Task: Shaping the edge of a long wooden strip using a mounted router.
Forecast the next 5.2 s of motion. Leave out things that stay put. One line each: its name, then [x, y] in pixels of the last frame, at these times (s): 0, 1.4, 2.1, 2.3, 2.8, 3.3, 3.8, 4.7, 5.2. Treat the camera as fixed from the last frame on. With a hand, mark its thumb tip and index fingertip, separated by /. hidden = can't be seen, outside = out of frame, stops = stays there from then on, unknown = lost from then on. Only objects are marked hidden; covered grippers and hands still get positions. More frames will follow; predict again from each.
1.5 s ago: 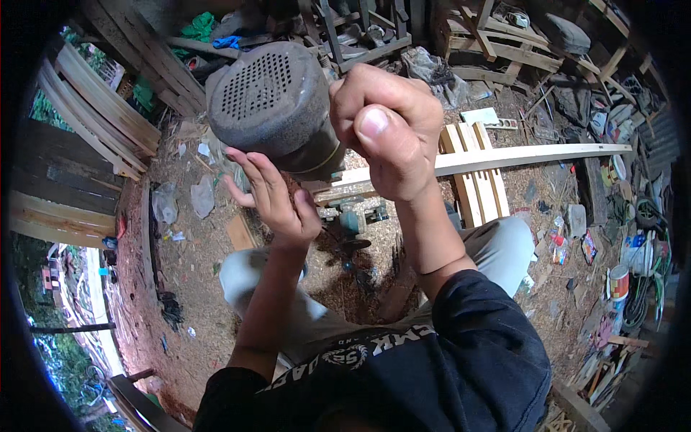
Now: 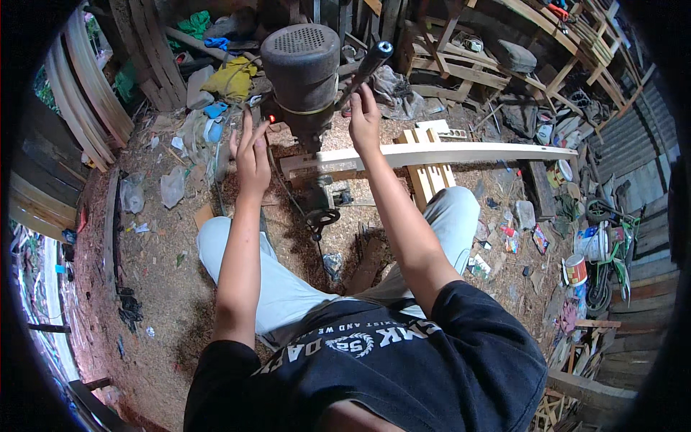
left hand: [260, 137]/[270, 122] [227, 129]/[215, 108] [223, 130]/[229, 109] [227, 128]/[237, 113] [245, 121]/[251, 113] [251, 122]/[251, 109] [255, 119]/[251, 105] [249, 126]/[243, 112] [283, 128]/[267, 100]
right hand: [356, 91]/[354, 81] [316, 229]/[312, 240] [306, 231]/[305, 239] [307, 231]/[305, 241] [347, 219]/[352, 222] [337, 205]/[352, 201] [357, 198]/[357, 201] [352, 200]/[343, 206] [368, 182]/[370, 180]

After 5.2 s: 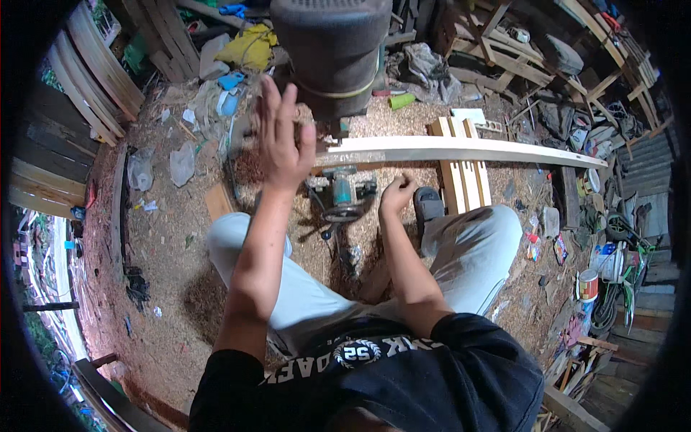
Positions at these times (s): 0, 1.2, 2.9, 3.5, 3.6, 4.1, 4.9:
long feed lever with black grip: hidden [409, 11] [435, 40] [449, 66] [453, 68] [420, 60] hidden
grey router motor head: [333, 54] [345, 36] [391, 29] [414, 34] [413, 40] [346, 60] [307, 96]
left hand: [310, 121]/[290, 84] [344, 120]/[319, 70] [346, 114]/[319, 64] [352, 127]/[326, 61] [334, 133]/[321, 63] [250, 153]/[244, 88] [192, 163]/[196, 117]
right hand: [401, 176]/[404, 174] outside [443, 5]/[431, 31] [444, 52]/[432, 66] [445, 49]/[430, 56] [381, 101]/[416, 73] [394, 160]/[390, 159]

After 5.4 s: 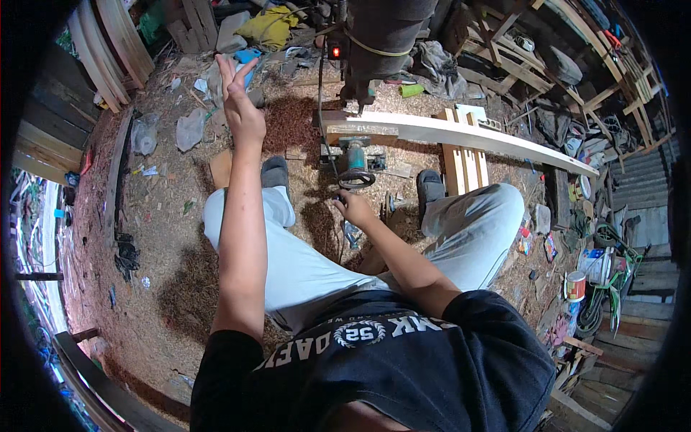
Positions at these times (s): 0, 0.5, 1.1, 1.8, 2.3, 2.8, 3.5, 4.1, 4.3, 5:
long feed lever with black grip: hidden hidden hidden outside outside outside [453, 4] [467, 22] [473, 21] [485, 40]
grey router motor head: [380, 32] [380, 32] [380, 32] [380, 32] [380, 32] outside [429, 4] [429, 12] [424, 9] [415, 15]
left hand: [230, 86]/[226, 53] [241, 86]/[261, 56] [260, 81]/[282, 61] [375, 89]/[365, 49] [380, 96]/[375, 60] [377, 81]/[367, 43] [380, 62]/[365, 22] [375, 66]/[364, 28] [372, 68]/[361, 30] [367, 73]/[362, 35]
right hand: [334, 201]/[338, 192] [329, 201]/[330, 194] [319, 205]/[324, 198] [426, 45]/[421, 50] outside outside outside outside outside [492, 45]/[471, 48]

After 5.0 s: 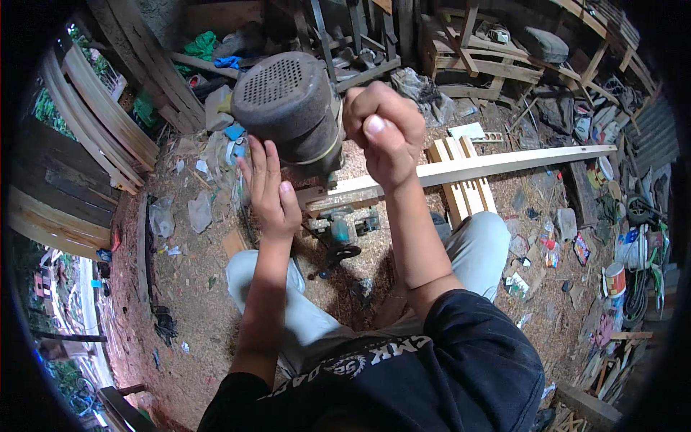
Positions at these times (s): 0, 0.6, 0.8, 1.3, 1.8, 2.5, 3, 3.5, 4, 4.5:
long feed lever with black grip: [356, 121] [358, 133] [356, 126] [365, 106] [334, 48] [337, 73] stops
long curved wooden strip: [462, 170] [462, 170] [462, 170] [462, 170] [462, 170] [462, 170] [462, 170] [462, 170] [462, 170] [450, 177]
crank lever with black ball knob: [324, 272] [324, 272] [324, 272] [324, 272] [324, 272] [314, 263] [314, 267] [307, 271] [308, 271] [302, 277]
left hand: [285, 179]/[269, 140] [278, 184]/[263, 142] [277, 180]/[265, 141] [273, 179]/[261, 146] [262, 191]/[256, 163] [328, 259]/[316, 257] [328, 264]/[322, 263] [325, 265]/[319, 265] [325, 267]/[318, 262] [278, 189]/[277, 185]
right hand: [368, 124]/[358, 128] [368, 134]/[355, 134] [364, 124]/[349, 121] [348, 148]/[373, 109] [343, 78]/[341, 55] [370, 236]/[364, 243] [360, 238]/[355, 247] [356, 239]/[353, 247] [358, 235]/[355, 242] [383, 168]/[373, 167]

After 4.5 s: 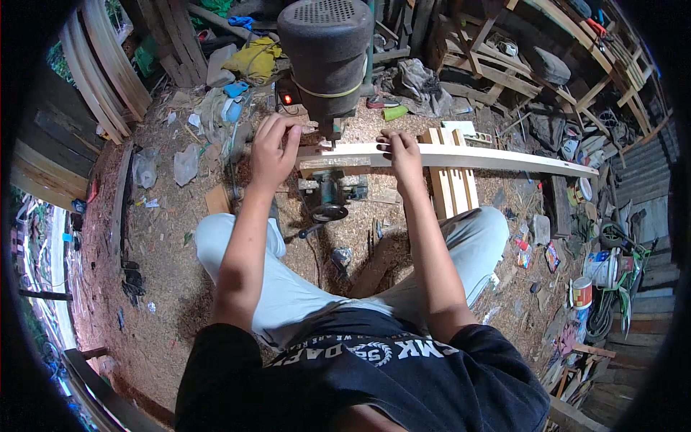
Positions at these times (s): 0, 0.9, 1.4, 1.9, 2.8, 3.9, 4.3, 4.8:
long feed lever with black grip: [371, 38] [371, 38] [371, 38] [371, 38] [371, 38] [371, 38] outside [387, 8]
long curved wooden strip: [449, 156] [466, 144] stops
left hand: [301, 128]/[299, 126] [280, 109]/[283, 115] [283, 103]/[285, 112] [283, 106]/[283, 114] [285, 103]/[283, 97] [324, 124]/[312, 88] [315, 111]/[297, 76] [320, 101]/[299, 63]
right hand: [391, 135]/[381, 134] [349, 196]/[365, 195] [367, 192]/[361, 197] [362, 192]/[359, 198] [363, 193]/[361, 196] outside outside outside

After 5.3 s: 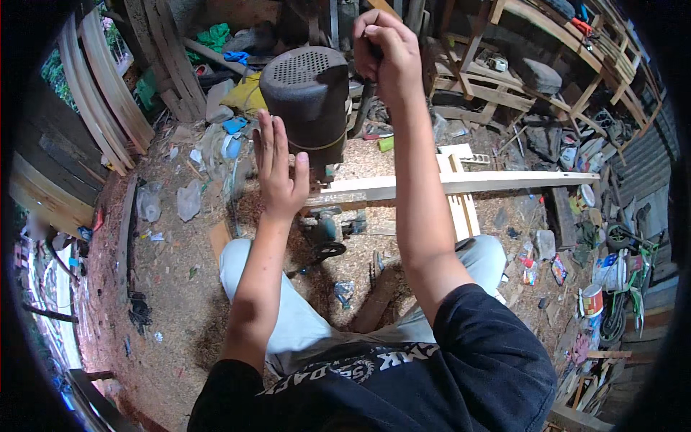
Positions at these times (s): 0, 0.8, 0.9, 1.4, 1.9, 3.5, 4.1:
long feed lever with black grip: [367, 92] [373, 125] [373, 118] [374, 124] [382, 114] [357, 72] [357, 72]
left hand: [296, 152]/[277, 116] [306, 171]/[283, 128] [305, 168]/[283, 125] [305, 162]/[294, 119] [272, 197]/[287, 173] [305, 270]/[302, 264] [310, 268]/[303, 267]
right hand: [369, 28]/[356, 37] [384, 116]/[378, 128] [386, 115]/[379, 127] [388, 121]/[378, 127] [355, 153]/[388, 114] [332, 247]/[337, 236] [331, 246]/[335, 243]

